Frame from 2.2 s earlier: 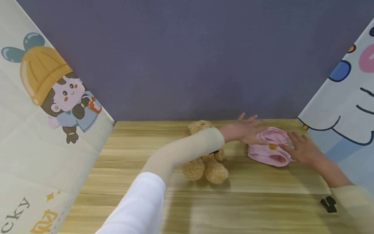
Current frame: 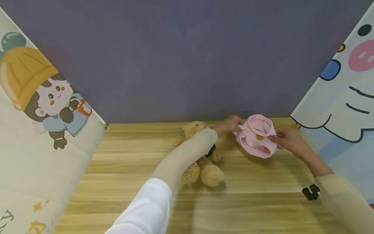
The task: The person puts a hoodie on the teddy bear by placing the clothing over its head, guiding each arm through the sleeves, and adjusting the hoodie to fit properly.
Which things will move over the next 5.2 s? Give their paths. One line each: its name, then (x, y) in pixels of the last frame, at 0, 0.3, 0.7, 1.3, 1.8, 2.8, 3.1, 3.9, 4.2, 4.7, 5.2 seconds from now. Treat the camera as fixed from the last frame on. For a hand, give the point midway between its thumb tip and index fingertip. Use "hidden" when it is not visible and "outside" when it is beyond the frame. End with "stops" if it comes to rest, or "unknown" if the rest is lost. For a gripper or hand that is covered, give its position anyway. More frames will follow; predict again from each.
pink toy hoodie: (258, 136) (252, 130) (241, 127) (216, 128) (203, 136) (196, 141) (197, 142) (198, 141) (205, 147) (207, 148) (207, 154)
tan teddy bear: (203, 158) (203, 158) (203, 158) (203, 158) (203, 158) (203, 158) (203, 158) (205, 152) (214, 159) stops
left hand: (245, 130) (239, 124) (227, 120) (202, 121) (188, 131) (180, 137) (179, 130) (183, 144) (190, 154) stops
right hand: (272, 137) (266, 129) (256, 127) (231, 128) (218, 135) (213, 137) (220, 138) (216, 143) (223, 144) (225, 146) (228, 146)

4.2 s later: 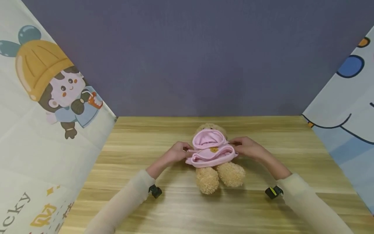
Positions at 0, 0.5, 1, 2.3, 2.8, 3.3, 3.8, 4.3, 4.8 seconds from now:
pink toy hoodie: (211, 149) (212, 149) (211, 157) (217, 147) (214, 144) (212, 107) (214, 110) (212, 122) (212, 124)
left hand: (195, 154) (196, 154) (196, 154) (208, 165) (201, 152) (200, 99) (207, 103) (205, 127) (205, 130)
right hand: (230, 147) (232, 149) (234, 150) (237, 157) (234, 149) (232, 101) (229, 105) (226, 130) (225, 130)

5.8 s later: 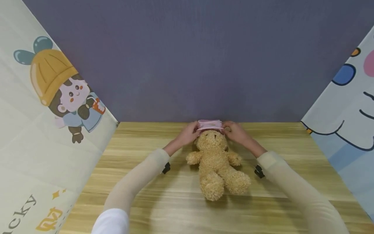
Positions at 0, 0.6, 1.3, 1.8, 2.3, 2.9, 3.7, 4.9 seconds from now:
left hand: (203, 131) (204, 142) (206, 143) (201, 145) (201, 147) (205, 144) (201, 143) (204, 135)
right hand: (224, 129) (221, 138) (222, 141) (222, 142) (223, 144) (221, 142) (227, 140) (231, 133)

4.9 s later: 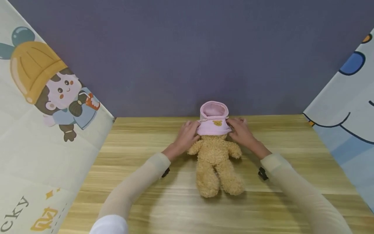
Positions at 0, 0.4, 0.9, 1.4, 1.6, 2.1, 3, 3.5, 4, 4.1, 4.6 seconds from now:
tan teddy bear: (214, 155) (215, 152) (212, 150) (213, 149) (211, 148) (209, 147) (211, 148) (214, 147) (218, 147) stops
left hand: (202, 130) (201, 131) (200, 130) (201, 129) (199, 130) (206, 131) (202, 133) (204, 134) (207, 134) (207, 132) (212, 131)
right hand: (230, 128) (229, 129) (226, 129) (227, 128) (226, 129) (227, 128) (226, 127) (224, 128) (227, 133) (226, 131) (221, 131)

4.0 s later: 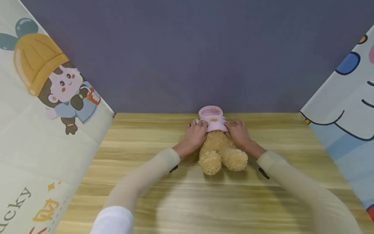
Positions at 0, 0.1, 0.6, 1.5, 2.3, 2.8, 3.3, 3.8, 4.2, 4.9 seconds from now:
pink toy hoodie: (213, 120) (213, 120) (215, 122) (213, 124) (219, 125) (220, 125) (225, 123) (222, 118) (224, 118) (226, 119)
tan teddy bear: (218, 143) (218, 144) (218, 144) (215, 147) (219, 143) (220, 144) (224, 145) (225, 140) stops
left hand: (207, 130) (207, 129) (212, 127) (209, 134) (209, 126) (210, 126) (213, 125) (210, 117) (214, 118) (218, 120)
right hand: (227, 130) (226, 128) (221, 127) (220, 130) (229, 134) (231, 135) (235, 134) (235, 130) stops

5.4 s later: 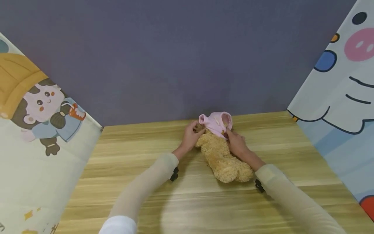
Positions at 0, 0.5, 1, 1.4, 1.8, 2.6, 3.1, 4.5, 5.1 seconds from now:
pink toy hoodie: (216, 124) (217, 122) (217, 128) (213, 128) (212, 123) (213, 123) (209, 128) (201, 130) (196, 130)
tan teddy bear: (218, 149) (219, 147) (217, 152) (216, 150) (213, 144) (217, 145) (212, 154) (200, 150) (195, 149)
left hand: (206, 127) (208, 125) (210, 128) (204, 131) (203, 123) (204, 123) (199, 129) (193, 130) (186, 133)
right hand: (228, 137) (229, 135) (227, 139) (226, 138) (224, 135) (228, 135) (222, 141) (212, 140) (207, 138)

